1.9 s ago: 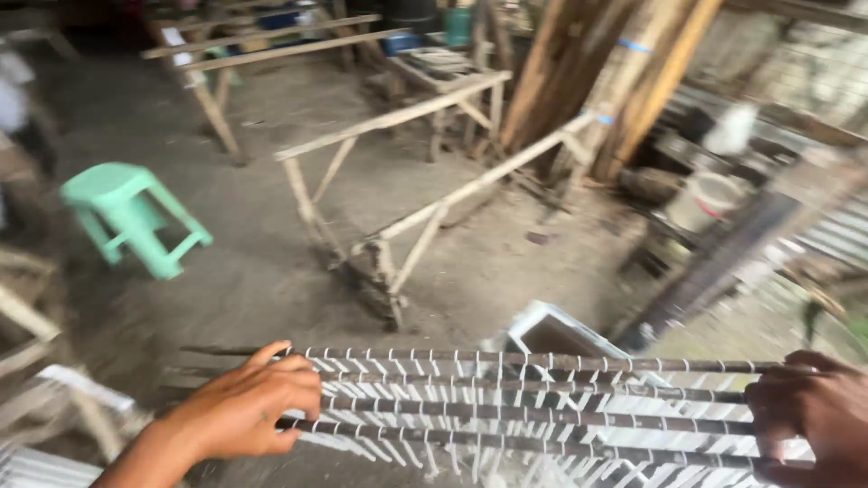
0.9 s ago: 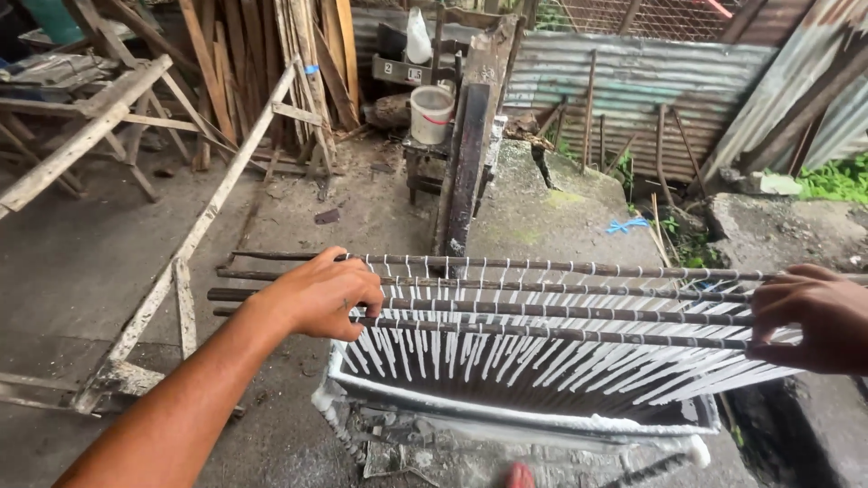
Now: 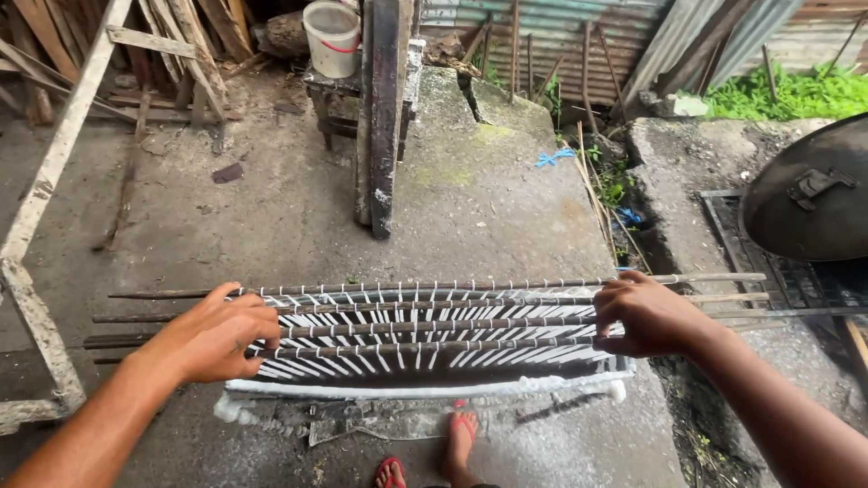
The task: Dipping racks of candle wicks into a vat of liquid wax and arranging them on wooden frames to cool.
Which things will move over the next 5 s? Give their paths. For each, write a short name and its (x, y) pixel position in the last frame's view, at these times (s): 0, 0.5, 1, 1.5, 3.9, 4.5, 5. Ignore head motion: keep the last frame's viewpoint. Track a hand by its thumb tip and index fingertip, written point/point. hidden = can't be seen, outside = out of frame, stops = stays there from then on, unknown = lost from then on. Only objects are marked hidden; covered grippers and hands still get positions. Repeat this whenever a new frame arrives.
bunch of four wooden rods with hanging white candles: (434, 320) (442, 333) (449, 329) (452, 312) (468, 285) (448, 327) (447, 335)
left hand: (261, 362)/(261, 360) (292, 371)/(295, 360) (288, 365)/(290, 361) (246, 363)/(257, 353) (211, 352)/(223, 343) (280, 366)/(293, 358) (300, 368)/(309, 366)
right hand: (595, 347)/(602, 341) (560, 356)/(562, 352) (565, 350)/(569, 348) (615, 339)/(628, 334) (663, 315)/(670, 310) (573, 350)/(576, 344) (554, 353)/(555, 350)

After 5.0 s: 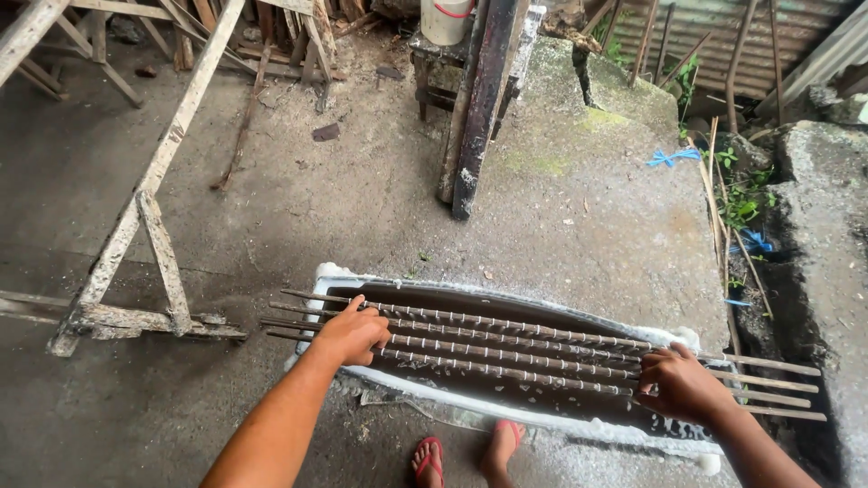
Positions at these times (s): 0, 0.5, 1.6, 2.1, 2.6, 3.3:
bunch of four wooden rods with hanging white candles: (515, 352) (542, 335) (532, 341) (509, 310) (611, 268) (571, 264)
left hand: (363, 351)/(372, 352) (329, 346)/(343, 341) (318, 349)/(329, 336) (254, 333)/(286, 311) (220, 290)/(259, 272) (196, 267)/(218, 260)
right hand: (636, 401)/(638, 398) (741, 415)/(754, 411) unknown

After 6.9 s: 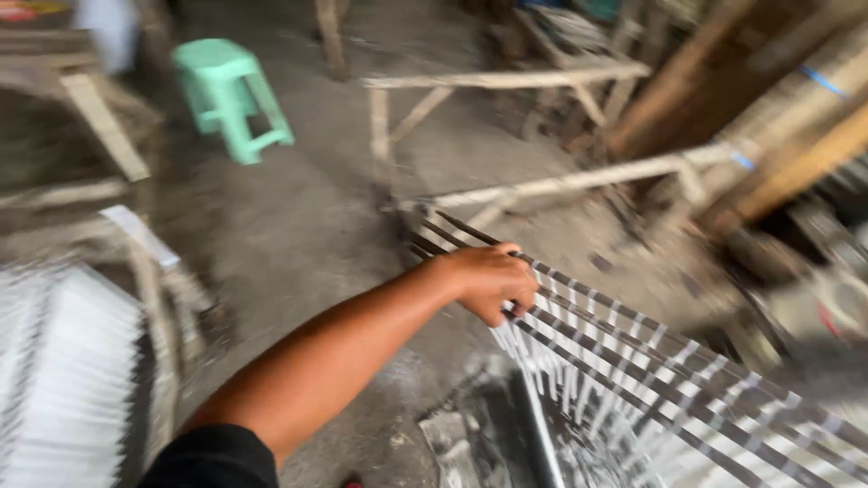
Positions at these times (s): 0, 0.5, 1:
bunch of four wooden rods with hanging white candles: (665, 380) (224, 247) outside
left hand: (497, 315)/(508, 315) (116, 325)/(114, 312) outside

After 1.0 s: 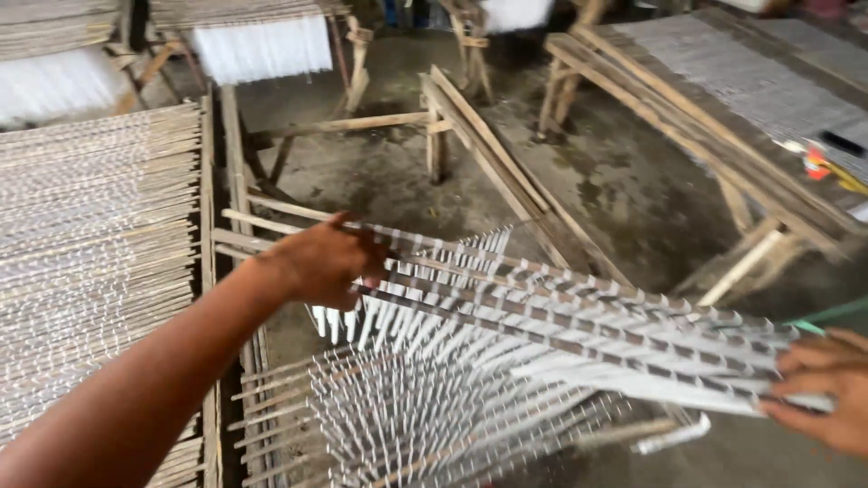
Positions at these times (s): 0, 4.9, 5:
bunch of four wooden rods with hanging white candles: (556, 309) (426, 279) (426, 279)
left hand: (361, 296)/(374, 289) outside outside
right hand: (764, 408)/(771, 395) outside outside

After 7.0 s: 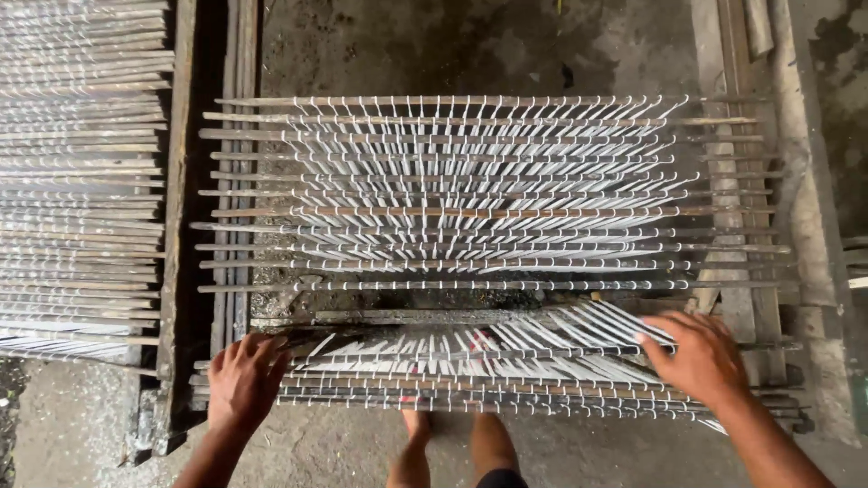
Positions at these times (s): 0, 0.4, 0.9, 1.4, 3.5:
group of wooden rods with thin white candles: (481, 386) (457, 381) (411, 356) (376, 367) (481, 360)
left hand: (286, 355)/(282, 339) (278, 356)/(267, 342) (292, 302)/(288, 284) (290, 342)/(292, 329) (333, 339)/(305, 339)
right hand: (638, 341)/(638, 321) (560, 359)/(574, 370) (504, 332)/(507, 331) (397, 326)/(393, 326) (577, 317)/(563, 304)

